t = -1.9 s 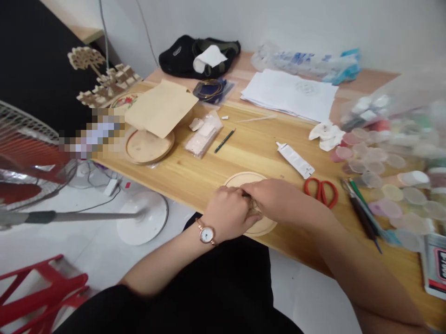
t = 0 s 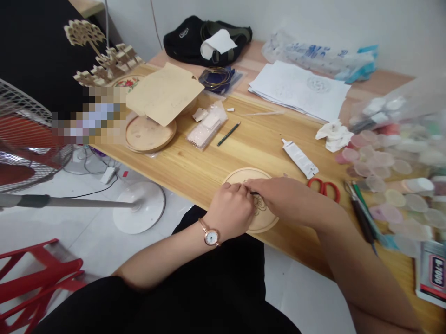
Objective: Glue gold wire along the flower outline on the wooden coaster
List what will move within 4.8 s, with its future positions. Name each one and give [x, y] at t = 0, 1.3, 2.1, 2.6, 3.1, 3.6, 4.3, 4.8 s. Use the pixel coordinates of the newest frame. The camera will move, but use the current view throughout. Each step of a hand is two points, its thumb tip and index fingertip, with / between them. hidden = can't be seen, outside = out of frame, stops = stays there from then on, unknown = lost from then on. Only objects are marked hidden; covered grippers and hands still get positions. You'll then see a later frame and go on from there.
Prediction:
black tweezers: [255, 194] [261, 178] [260, 185] [256, 190] [256, 190] [252, 193] [255, 191] [254, 180]
left hand: [251, 206]/[245, 204] [253, 206]/[247, 202] [252, 207]/[251, 194] [254, 206]/[249, 201] [254, 206]/[249, 200] [265, 224]/[253, 195] [262, 228]/[252, 193] [243, 169]/[244, 166]
right hand: [263, 193]/[252, 197] [267, 180]/[251, 181] [265, 187]/[250, 188] [264, 190]/[256, 195] [262, 189]/[254, 194] [259, 193]/[250, 189] [262, 191]/[250, 190] [261, 178]/[252, 181]

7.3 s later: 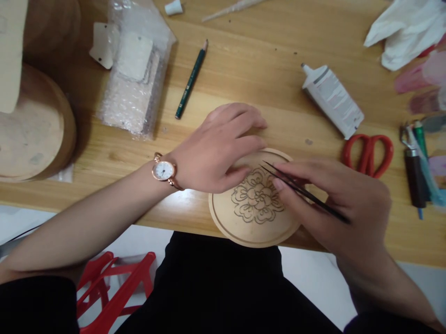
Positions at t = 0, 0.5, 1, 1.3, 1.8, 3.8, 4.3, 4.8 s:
black tweezers: [307, 193] [299, 197] [297, 195] [297, 195] [297, 195] hidden hidden hidden
left hand: [260, 172]/[264, 155] [256, 174]/[265, 156] [254, 173]/[263, 159] [255, 173]/[264, 159] [258, 172]/[264, 157] [265, 171]/[259, 173] [263, 164]/[265, 166] unknown
right hand: [278, 185]/[271, 170] [272, 188]/[267, 180] stops

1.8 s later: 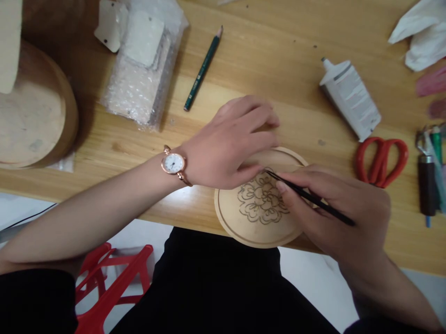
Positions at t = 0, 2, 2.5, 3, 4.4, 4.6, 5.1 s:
black tweezers: [311, 198] hidden hidden hidden hidden [334, 101] [307, 114]
left hand: [269, 171]/[275, 155] [283, 170]/[276, 173] [281, 163]/[283, 165] unknown

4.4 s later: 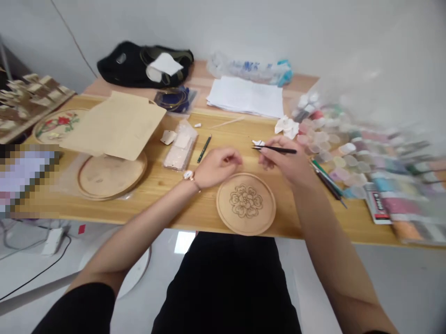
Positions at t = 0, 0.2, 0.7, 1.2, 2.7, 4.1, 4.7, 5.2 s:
black tweezers: [276, 149] [254, 152] [250, 157] [252, 160] stops
uncapped B-7000 glue tube: [260, 145] [260, 145] [260, 145] [260, 145] [260, 145] [270, 159] [278, 142] [291, 131]
left hand: [234, 167]/[239, 170] [239, 165]/[244, 165] [238, 165]/[239, 167] [241, 167]/[240, 169] [245, 175]/[242, 171] stops
right hand: [261, 151]/[266, 148] [248, 154]/[246, 150] [252, 161]/[242, 159] [252, 162]/[246, 157] [252, 198]/[247, 197] [272, 153]/[268, 145] [281, 146]/[280, 126] [279, 146]/[289, 124]

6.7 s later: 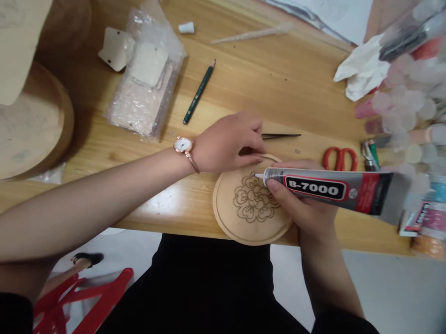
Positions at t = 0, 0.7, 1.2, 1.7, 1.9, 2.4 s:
uncapped B-7000 glue tube: [333, 189] [332, 191] [327, 191] [326, 167] [325, 161] [326, 127]
left hand: [262, 158]/[260, 157] [262, 166]/[260, 156] [260, 166]/[262, 156] [258, 169]/[246, 170] [251, 195]/[244, 183] [252, 213]/[245, 179]

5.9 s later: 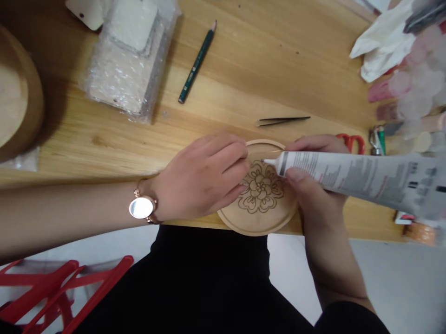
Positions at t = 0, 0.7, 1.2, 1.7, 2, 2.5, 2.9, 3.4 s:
uncapped B-7000 glue tube: [359, 176] [339, 176] [335, 178] [332, 177] [334, 178] [335, 178] [339, 175] [338, 175]
right hand: [281, 171]/[284, 155] [271, 165]/[271, 159] [269, 166]/[272, 157] [268, 166]/[270, 158] [269, 164]/[273, 158] [272, 164]/[275, 156] [275, 162]/[279, 155] [274, 164]/[279, 156]

